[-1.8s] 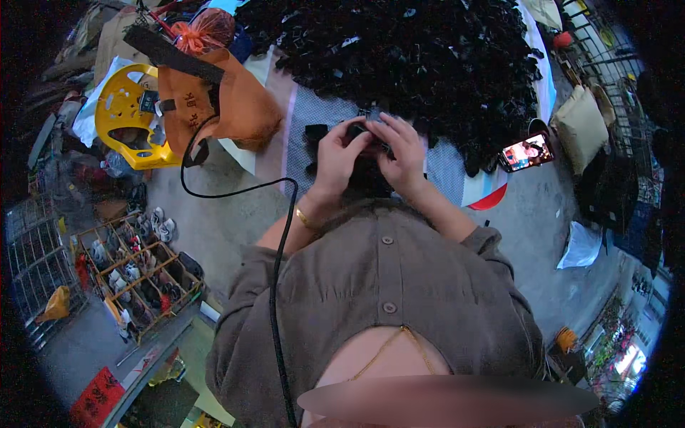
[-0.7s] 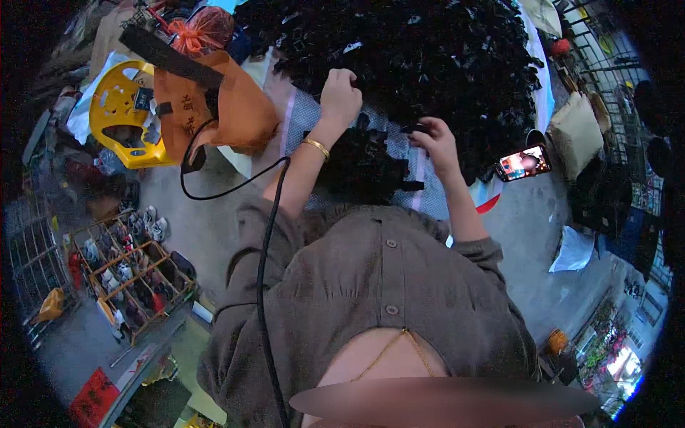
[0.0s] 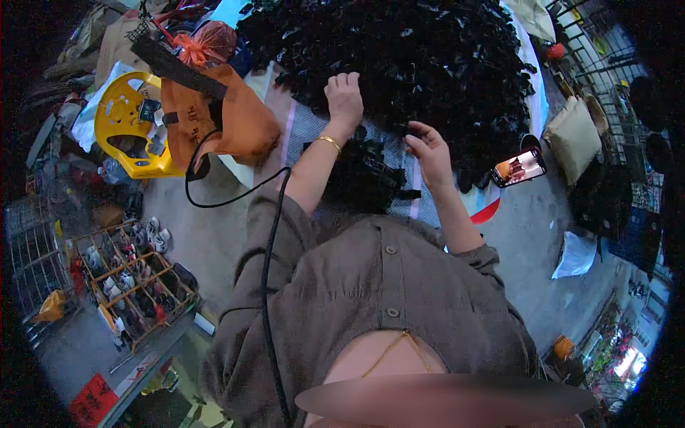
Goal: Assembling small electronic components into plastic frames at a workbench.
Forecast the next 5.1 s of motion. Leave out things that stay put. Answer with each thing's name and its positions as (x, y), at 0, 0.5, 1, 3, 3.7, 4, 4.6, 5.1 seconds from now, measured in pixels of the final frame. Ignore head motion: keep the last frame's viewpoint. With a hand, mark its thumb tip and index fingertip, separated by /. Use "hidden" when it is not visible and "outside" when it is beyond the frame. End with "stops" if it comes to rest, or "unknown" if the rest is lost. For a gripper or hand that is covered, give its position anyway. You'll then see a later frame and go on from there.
small black plastic insert: (412, 132) (389, 125) hidden hidden hidden hidden hidden hidden
small black plastic frame: hidden (377, 122) (360, 155) hidden hidden hidden hidden hidden
small black plastic frame: hidden hidden hidden (359, 132) (359, 165) (365, 156) hidden hidden
left hand: (355, 90)/(356, 78) (377, 134)/(376, 114) (355, 157)/(353, 144) (348, 128)/(357, 126) (367, 171)/(370, 160) (358, 164)/(360, 153) (358, 120)/(348, 116) (356, 119)/(355, 115)
right hand: (407, 138)/(409, 122) (390, 137)/(392, 118) (370, 172)/(365, 158) (373, 145)/(372, 128) (380, 173)/(366, 162) (378, 158)/(370, 138) (384, 74)/(385, 64) (390, 126)/(387, 121)

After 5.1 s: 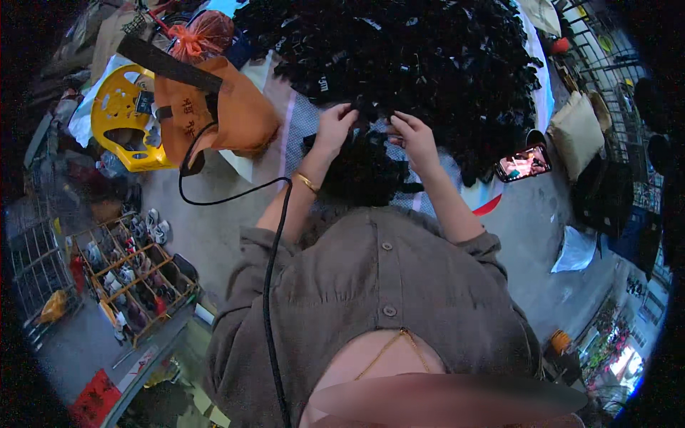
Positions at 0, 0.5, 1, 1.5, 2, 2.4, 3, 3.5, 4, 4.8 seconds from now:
small black plastic frame: (358, 107) (365, 111) (368, 113) (367, 129) (345, 140) hidden hidden hidden hidden hidden
small black plastic insert: (389, 116) (378, 110) (379, 122) (379, 135) hidden hidden hidden hidden hidden hidden
small black plastic frame: hidden hidden hidden hidden hidden hidden (371, 84) (372, 112) (365, 126) hidden
small black plastic insert: hidden hidden hidden hidden hidden hidden (394, 89) (383, 117) (379, 130) hidden
left hand: (356, 111)/(356, 106) (358, 113)/(366, 107) (363, 116)/(370, 107) (365, 139)/(368, 129) (351, 142)/(348, 127) (372, 110)/(368, 96) (372, 89)/(367, 83) (361, 113)/(368, 113) (366, 136)/(370, 126) (380, 170)/(375, 159)
right hand: (392, 118)/(389, 112) (379, 117)/(383, 105) (396, 104)/(399, 94) (377, 143)/(379, 131) (393, 91)/(397, 80) (387, 57)/(396, 46) (398, 97)/(398, 82) (386, 123)/(385, 107) (381, 140)/(380, 124) (394, 50)/(410, 51)

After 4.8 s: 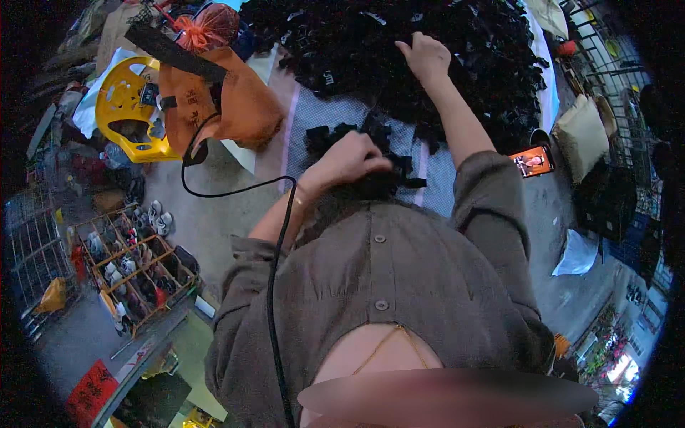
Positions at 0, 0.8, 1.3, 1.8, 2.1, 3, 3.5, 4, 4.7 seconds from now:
small black plastic frame: hidden (373, 113) (371, 123) (363, 127) (348, 125) hidden hidden hidden hidden
small black plastic insert: hidden (399, 118) (385, 121) hidden hidden hidden hidden hidden hidden
small black plastic frame: hidden hidden hidden hidden hidden hidden hidden (384, 125) (379, 138)
small black plastic insert: hidden hidden hidden hidden hidden hidden (432, 98) (394, 126) hidden
left hand: (383, 164)/(378, 153) (379, 119)/(375, 108) (368, 134)/(369, 116) (358, 129)/(367, 127) (349, 126)/(356, 120) (384, 151)/(382, 144) (368, 94)/(360, 87) (373, 130)/(381, 118) (377, 160)/(379, 132)
right hand: (400, 45)/(416, 46) (400, 127)/(400, 107) (387, 130)/(389, 110) (365, 148)/(369, 123) (397, 102)/(405, 84) (441, 50)/(441, 38) (434, 99)/(434, 89) (393, 136)/(401, 117) (375, 146)/(391, 137)

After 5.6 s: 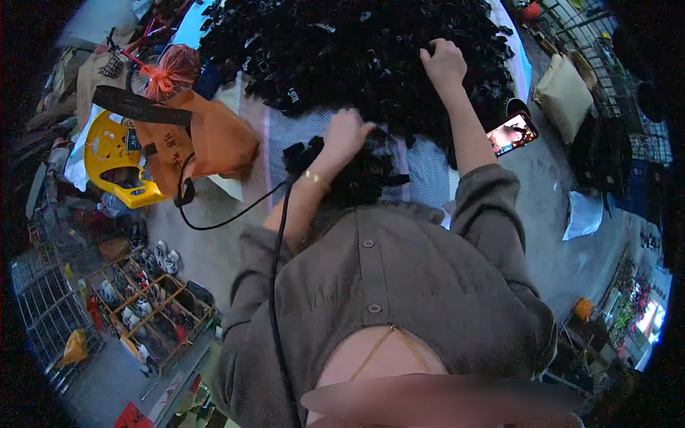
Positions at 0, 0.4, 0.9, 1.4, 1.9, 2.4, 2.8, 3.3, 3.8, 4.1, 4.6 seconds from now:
small black plastic frame: hidden (355, 110) (358, 138) (357, 151) (359, 155) hidden hidden hidden hidden hidden hidden
small black plastic insert: hidden (392, 109) (372, 134) hidden hidden hidden hidden hidden hidden hidden hidden
small black plastic frame: hidden hidden hidden hidden hidden (398, 124) (353, 143) (340, 136) (347, 122) (350, 129) (346, 142)
left hand: (374, 133)/(360, 126) (363, 113)/(353, 107) (355, 146)/(360, 134) (355, 163)/(361, 151) (351, 161)/(352, 145) (362, 170)/(353, 153) (359, 151)/(359, 135) (329, 126)/(343, 121) (339, 131)/(346, 113) (349, 141)/(346, 119) (342, 141)/(340, 129)
right hand: (421, 48)/(434, 42) (395, 108)/(396, 97) (370, 143)/(367, 124) (366, 158)/(368, 133) (368, 164)/(371, 141) (394, 127)/(396, 120) (366, 141)/(362, 136) (413, 55)/(419, 46) (367, 128)/(362, 112) (363, 143)/(364, 132) (355, 152)/(358, 138)

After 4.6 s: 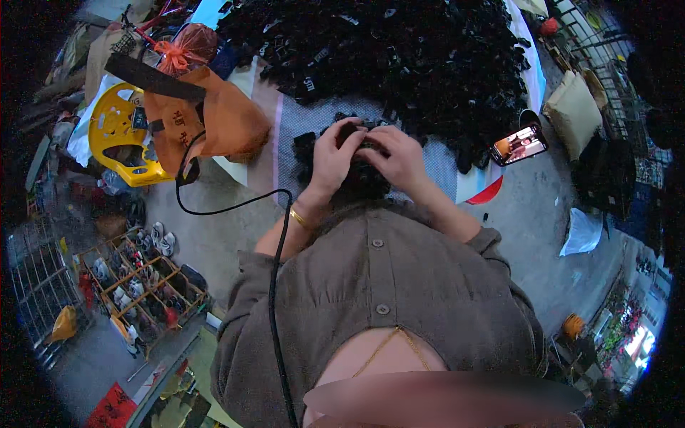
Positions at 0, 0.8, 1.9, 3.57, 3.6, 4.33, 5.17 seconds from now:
small black plastic part: hidden (443, 83) (377, 133) hidden hidden hidden hidden
small black plastic frame: hidden hidden hidden (374, 117) (375, 117) (367, 137) hidden
left hand: (357, 133)/(356, 121) (392, 119)/(377, 113) (372, 135)/(373, 122) (374, 120)/(376, 107) (375, 123)/(375, 110) (367, 134)/(366, 124) (424, 119)/(415, 101)
right hand: (369, 145)/(374, 132) (432, 86)/(440, 77) (384, 155)/(381, 137) (395, 119)/(399, 106) (391, 122)/(395, 110) (377, 150)/(380, 131) (446, 122)/(447, 116)

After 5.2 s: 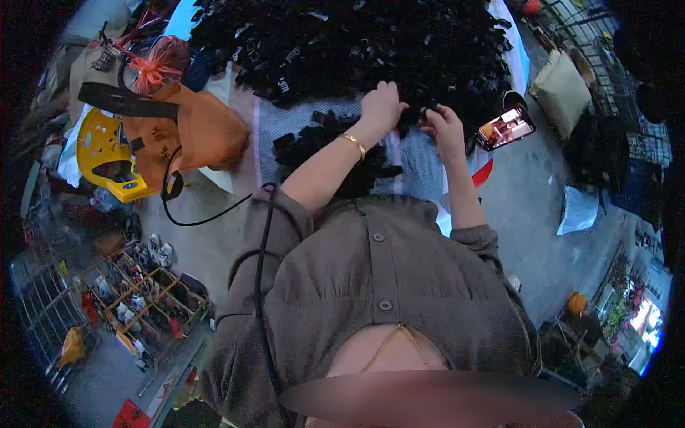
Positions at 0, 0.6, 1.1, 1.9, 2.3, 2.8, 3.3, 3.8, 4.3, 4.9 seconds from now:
small black plastic insert: (427, 113) (426, 136) (389, 121) hidden hidden hidden hidden hidden hidden hidden
small black plastic frame: hidden (408, 123) (379, 118) hidden hidden hidden hidden hidden hidden hidden
small black plastic insert: hidden hidden hidden hidden hidden hidden (417, 73) (405, 117) (383, 126) hidden
small black plastic frame: hidden hidden hidden hidden hidden hidden hidden hidden (367, 122) (328, 142)
left hand: (404, 108)/(393, 91) (400, 128)/(405, 120) (376, 126)/(376, 112) (341, 148)/(333, 134) (383, 97)/(377, 101) (376, 104)/(370, 96) (383, 54)/(362, 50) (379, 43)/(369, 30) (371, 135)/(371, 116) (327, 145)/(326, 134)
right hand: (427, 111)/(428, 103) (427, 140)/(428, 130) (389, 129)/(394, 119) (398, 100)/(409, 89) (394, 101)/(403, 86) (412, 63)/(417, 53) (418, 77)/(423, 66) (412, 123)/(411, 111) (386, 135)/(390, 109) (371, 155)/(377, 135)

